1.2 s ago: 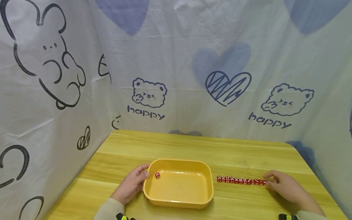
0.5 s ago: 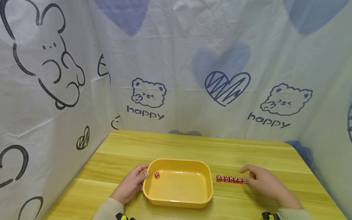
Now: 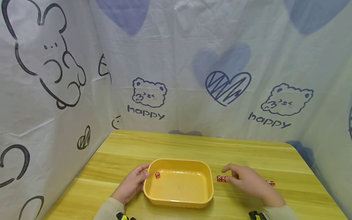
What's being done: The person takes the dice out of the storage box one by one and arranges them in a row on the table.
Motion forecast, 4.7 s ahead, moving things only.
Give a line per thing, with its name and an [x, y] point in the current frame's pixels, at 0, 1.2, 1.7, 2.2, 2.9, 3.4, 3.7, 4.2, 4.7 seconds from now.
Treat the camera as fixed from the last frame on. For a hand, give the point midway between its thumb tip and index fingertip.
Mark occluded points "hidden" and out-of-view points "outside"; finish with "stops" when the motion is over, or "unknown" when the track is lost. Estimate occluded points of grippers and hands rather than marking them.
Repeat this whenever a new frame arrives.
red die with white dots: [157, 175] [157, 175] [157, 175] [157, 175] [158, 178] [160, 184] [161, 186] [162, 177] [180, 166]
right hand: [219, 172] [182, 162] [169, 161] [162, 166] [160, 176] [160, 182] [161, 183] [162, 175] [178, 164]

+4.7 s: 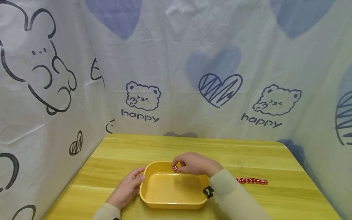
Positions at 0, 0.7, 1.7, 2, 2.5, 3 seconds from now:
red die with white dots: [175, 169] [201, 164] [256, 171] [267, 176] [271, 179] [270, 181]
right hand: [173, 166] [197, 163] [248, 168] [258, 172] [261, 175] [260, 177]

